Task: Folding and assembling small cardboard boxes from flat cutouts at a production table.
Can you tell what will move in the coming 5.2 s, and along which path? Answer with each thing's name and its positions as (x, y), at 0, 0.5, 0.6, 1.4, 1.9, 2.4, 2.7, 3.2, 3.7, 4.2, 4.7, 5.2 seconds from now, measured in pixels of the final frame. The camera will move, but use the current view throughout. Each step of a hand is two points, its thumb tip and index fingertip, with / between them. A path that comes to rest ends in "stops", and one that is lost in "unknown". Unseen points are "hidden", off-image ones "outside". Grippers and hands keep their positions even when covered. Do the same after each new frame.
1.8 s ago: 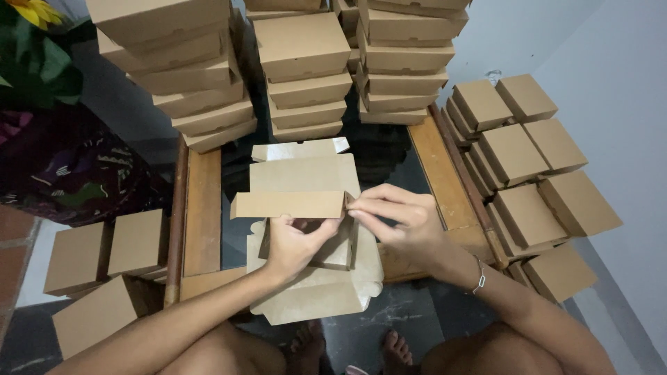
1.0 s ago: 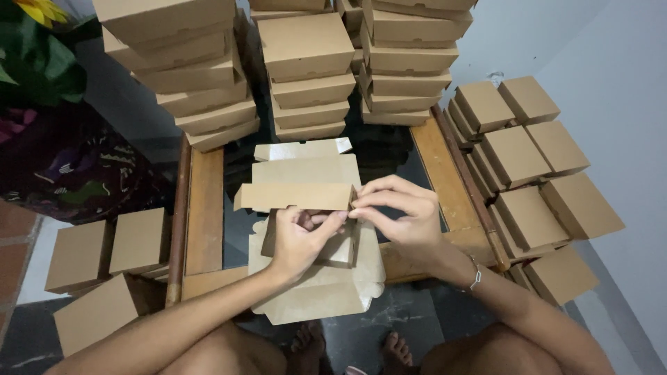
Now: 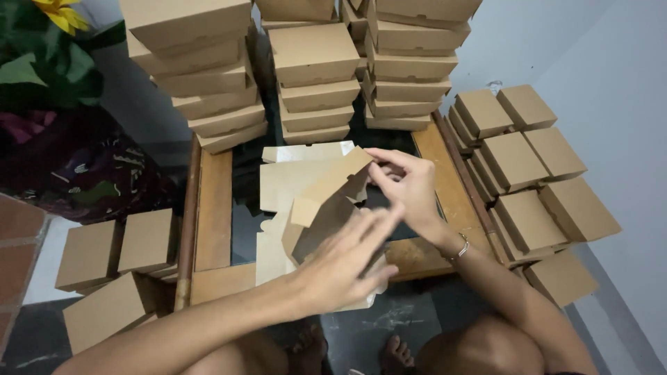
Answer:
brown cardboard clamshell box: (328, 208) (364, 229) (367, 228) (340, 221) (326, 184) (336, 152) (320, 161) (296, 210) (297, 206) (290, 198) (295, 193) (303, 193)
left hand: (398, 270)/(400, 208) (390, 347)/(405, 330) (366, 321)/(376, 284) (297, 201)/(287, 163) (262, 182)/(225, 132) (292, 193)/(241, 142) (321, 207)/(265, 151) (350, 211)/(346, 196) (340, 198)/(334, 195) (333, 191)/(327, 186) (357, 205)/(350, 184) (355, 196)/(358, 192)
right hand: (371, 167)/(365, 152) (366, 167)/(362, 165) (368, 167)/(364, 165) (346, 185)/(339, 173) (357, 247)/(345, 238) (348, 233)/(342, 210) (369, 197)/(374, 182) (340, 205)/(327, 192) (328, 242)/(321, 184) (350, 205)/(350, 191) (353, 196)/(351, 186) (365, 182)/(357, 183)

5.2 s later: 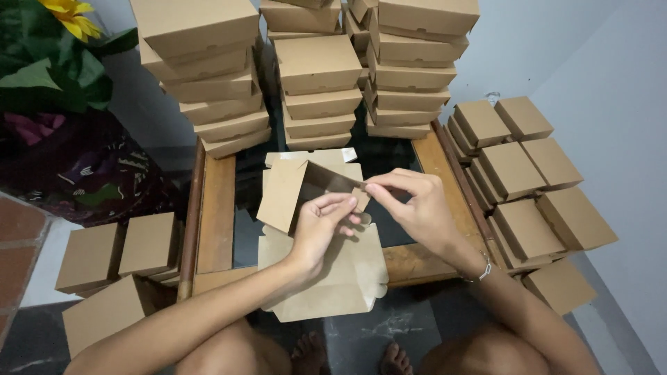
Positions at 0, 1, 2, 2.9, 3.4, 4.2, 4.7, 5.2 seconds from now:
brown cardboard clamshell box: (307, 196) (305, 197) (308, 199) (303, 212) (301, 210) (307, 209) (324, 213) (316, 210)
left hand: (358, 200)/(361, 195) (362, 203)/(364, 199) (359, 203)/(362, 197) (360, 207)/(360, 198) (358, 205)/(357, 199) (351, 202)/(360, 195) (386, 244)/(370, 184) (399, 267)/(404, 236)
right hand: (368, 185)/(361, 186) (367, 190)/(361, 190) (365, 195)/(359, 191) (364, 195)/(362, 197) (362, 199)/(357, 198) (355, 199)/(353, 195) (376, 180)/(378, 176) (370, 197)/(364, 202)

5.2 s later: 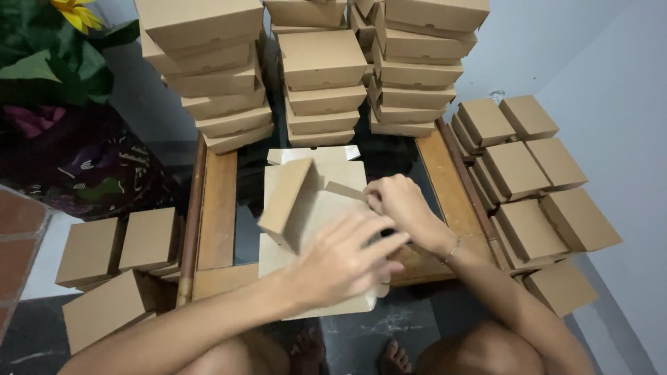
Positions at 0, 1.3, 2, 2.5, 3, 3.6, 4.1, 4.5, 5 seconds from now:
brown cardboard clamshell box: (318, 208) (324, 214) (341, 223) (362, 204) (366, 212) (365, 214) (366, 222) (366, 214) (364, 198)
left hand: (402, 268)/(407, 237) (294, 268)/(291, 160) (319, 271)/(322, 185) (324, 232)/(327, 153) (359, 271)/(357, 185) (361, 267)/(356, 197) (362, 279)/(359, 208) (365, 281)/(358, 192) (346, 198)/(301, 146)
right hand: (373, 196)/(366, 201) (363, 290)/(364, 193) (388, 276)/(382, 179) (408, 245)/(410, 142) (385, 285)/(398, 155) (381, 292)/(397, 162) (380, 299)/(395, 165) (380, 282)/(387, 164) (380, 208)/(402, 151)

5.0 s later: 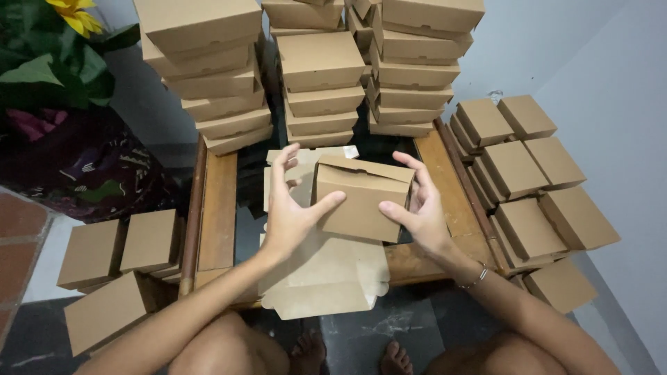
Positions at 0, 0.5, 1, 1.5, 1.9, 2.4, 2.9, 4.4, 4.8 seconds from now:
brown cardboard clamshell box: (362, 198) (361, 199) (335, 188) (334, 189) (339, 181) (347, 92) (324, 45) (308, 43) (308, 43)
left hand: (344, 198)/(298, 148) (340, 203)/(316, 163) (328, 207)/(296, 154) (330, 217)/(326, 173) (333, 210)/(326, 167) (330, 200)/(299, 148) (326, 231)/(325, 200) (325, 227)/(324, 198) (278, 169)/(258, 160)
right hand: (378, 208)/(399, 152) (382, 199)/(389, 161) (363, 234)/(375, 165) (353, 216)/(357, 175) (350, 217)/(361, 171) (363, 127)/(376, 94) (335, 51)/(348, 27) (325, 66)/(337, 47) (342, 183)/(355, 155)

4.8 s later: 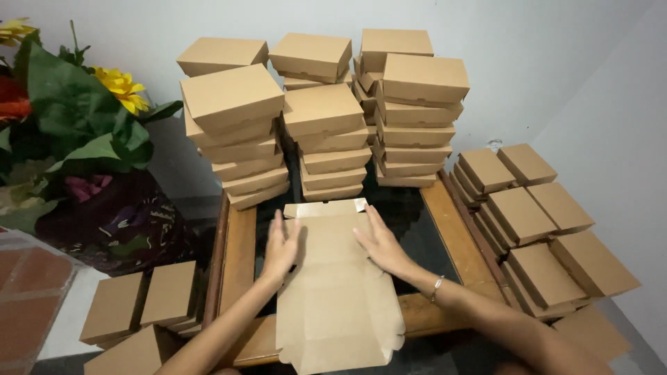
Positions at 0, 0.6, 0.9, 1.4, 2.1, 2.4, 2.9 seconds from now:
flat cardboard box cutout: (333, 276) (358, 270) (355, 271) (350, 272) (351, 274) stops
left hand: (297, 218)/(278, 210) (311, 234)/(297, 213) (308, 228)/(302, 212) (311, 234)/(301, 199) (334, 223)/(332, 201) (333, 223)/(335, 203) (328, 223)/(334, 214)
right hand: (355, 230)/(366, 203) (379, 215)/(386, 198) (378, 214)/(383, 198) (363, 228)/(366, 197) (345, 232)/(345, 201) (346, 231)/(345, 204) (344, 229)/(345, 212)

